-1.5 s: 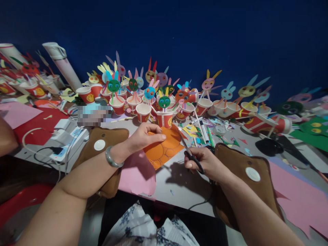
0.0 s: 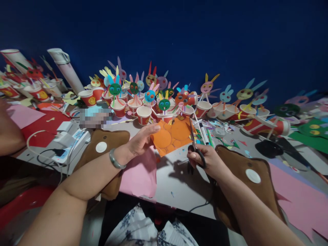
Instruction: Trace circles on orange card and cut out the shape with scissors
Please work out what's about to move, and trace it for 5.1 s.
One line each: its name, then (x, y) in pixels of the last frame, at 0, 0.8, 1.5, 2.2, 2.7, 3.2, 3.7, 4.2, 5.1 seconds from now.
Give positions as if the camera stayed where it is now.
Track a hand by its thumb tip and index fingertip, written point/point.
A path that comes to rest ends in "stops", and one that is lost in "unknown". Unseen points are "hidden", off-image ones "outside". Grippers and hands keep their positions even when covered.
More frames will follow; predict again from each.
orange card with drawn circles: (172, 136) (173, 135) (167, 139) (162, 138) (163, 138) (164, 138) (165, 135) stops
black-handled scissors: (194, 147) (192, 148) (187, 149) (185, 152) (186, 152) (187, 152) (189, 151) stops
left hand: (161, 127)/(165, 130) (161, 162)/(176, 139) (179, 178)/(178, 163) (174, 146)/(170, 159) (174, 143)/(177, 157) (176, 144)/(177, 158) (175, 142)/(177, 156) (174, 141)/(176, 155) (173, 143)/(175, 155)
right hand: (186, 152)/(192, 160) (182, 150)/(189, 161) (177, 154)/(185, 163) (176, 160)/(183, 164) (177, 161)/(183, 164) (178, 160)/(183, 164) (179, 159)/(185, 164) (179, 159)/(185, 164) (182, 160)/(186, 163)

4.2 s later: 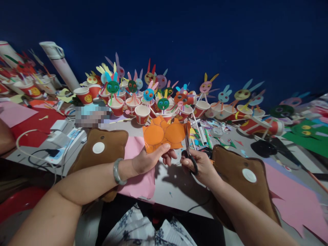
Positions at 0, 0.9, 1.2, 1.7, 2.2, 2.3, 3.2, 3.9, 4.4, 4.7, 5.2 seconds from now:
black-handled scissors: (188, 152) (189, 151) (189, 150) (189, 150) (185, 153) (185, 153) (185, 152) (185, 152) (183, 153) (182, 152) (178, 166)
left hand: (174, 141)/(175, 156) (172, 144)/(174, 155) (173, 143)/(173, 156) (169, 142)/(172, 157) (174, 141)/(171, 155) (174, 140)/(171, 155) (173, 141)/(172, 157) (173, 140)/(170, 154) (167, 141)/(166, 151) (166, 139)/(166, 150) (163, 138)/(164, 147)
right hand: (178, 159)/(183, 164) (181, 160)/(185, 163) (182, 160)/(185, 163) (182, 160)/(185, 163) (178, 163)/(181, 166) (177, 163)/(181, 165) (178, 162)/(182, 165) (178, 163)/(182, 165) (173, 165)/(179, 161) (172, 166)/(179, 162) (168, 175)/(181, 171)

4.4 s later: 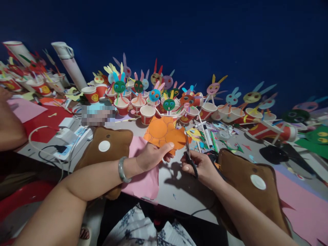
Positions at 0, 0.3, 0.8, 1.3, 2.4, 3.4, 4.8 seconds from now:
black-handled scissors: (189, 155) (188, 154) (183, 169) (177, 171) (177, 171) (202, 150) (199, 148)
right hand: (178, 167)/(184, 164) (177, 168)/(184, 165) (173, 177)/(186, 174) (174, 174)/(183, 174) (172, 175)/(182, 174) (186, 155)/(190, 156) (185, 152)/(186, 149)

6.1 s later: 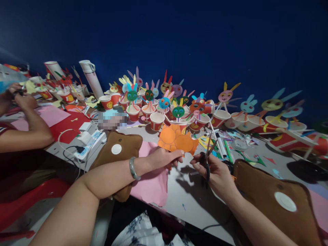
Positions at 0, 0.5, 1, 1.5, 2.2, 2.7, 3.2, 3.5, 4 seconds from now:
orange card with drawn circles: (177, 140) (168, 131) (169, 131) (170, 134) (171, 133) (169, 132) (166, 134) (169, 138) (174, 145)
black-handled scissors: (207, 159) (206, 158) (206, 158) (205, 158) (205, 159) (203, 158) (191, 169) (191, 167) (195, 163)
left hand: (184, 151)/(182, 160) (175, 140)/(176, 149) (176, 141)/(176, 150) (178, 142)/(177, 152) (178, 142)/(178, 152) (178, 141)/(179, 151) (176, 141)/(180, 154) (180, 147)/(183, 161) (188, 153)/(185, 169)
right hand: (192, 162)/(195, 159) (192, 161)/(194, 158) (193, 161)/(194, 158) (192, 161)/(194, 159) (192, 162)/(193, 157) (190, 163)/(191, 157) (183, 177)/(187, 180) (182, 173)/(184, 175) (186, 167)/(188, 171)

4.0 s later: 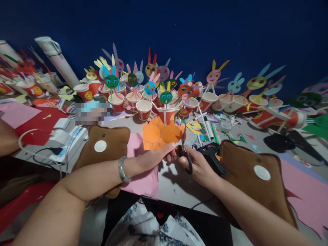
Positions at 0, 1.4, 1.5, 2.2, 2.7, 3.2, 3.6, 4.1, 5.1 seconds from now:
left hand: (176, 141)/(174, 158) (176, 143)/(175, 157) (177, 144)/(175, 158) (176, 145)/(174, 160) (176, 145)/(173, 159) (176, 146)/(172, 158) (176, 146)/(172, 159) (177, 146)/(171, 159) (174, 144)/(163, 151)
right hand: (174, 155)/(177, 158) (178, 156)/(178, 158) (178, 155)/(178, 158) (179, 155)/(180, 158) (178, 157)/(180, 158) (179, 157)/(180, 158) (178, 157)/(181, 159) (179, 158)/(183, 160) (183, 160)/(184, 162)

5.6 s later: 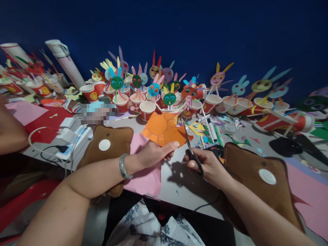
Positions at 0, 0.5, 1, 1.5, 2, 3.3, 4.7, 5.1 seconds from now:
left hand: (184, 142)/(172, 153) (181, 143)/(171, 153) (177, 142)/(169, 152) (181, 142)/(170, 150) (180, 143)/(171, 148) (181, 143)/(173, 148) (181, 146)/(180, 143) (180, 146)/(179, 145)

